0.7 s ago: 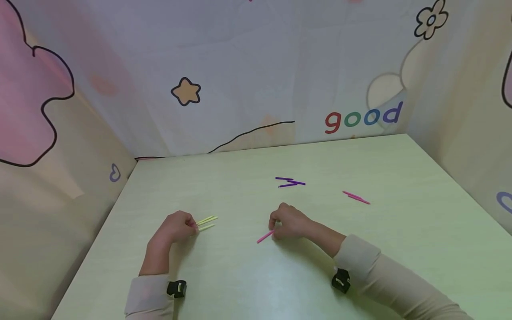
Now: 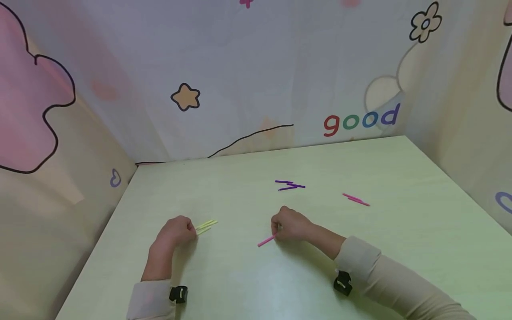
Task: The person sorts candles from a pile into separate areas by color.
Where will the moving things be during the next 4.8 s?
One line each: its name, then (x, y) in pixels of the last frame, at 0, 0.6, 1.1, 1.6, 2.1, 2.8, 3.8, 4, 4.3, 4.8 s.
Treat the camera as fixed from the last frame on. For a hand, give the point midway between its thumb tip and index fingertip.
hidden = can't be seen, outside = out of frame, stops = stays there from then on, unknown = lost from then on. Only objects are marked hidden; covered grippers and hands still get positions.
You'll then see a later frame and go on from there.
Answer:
pink candle: (267, 240) (266, 238) (268, 238) (268, 238) (268, 238) (268, 239) (284, 233) (292, 232) (306, 225) (328, 216)
left hand: (200, 230) (205, 227) (215, 230) (235, 231) (247, 231) (255, 235) (258, 230) (264, 229) (271, 226) (284, 219)
right hand: (277, 231) (278, 231) (281, 232) (284, 230) (282, 230) (277, 234) (295, 228) (303, 226) (316, 222) (335, 214)

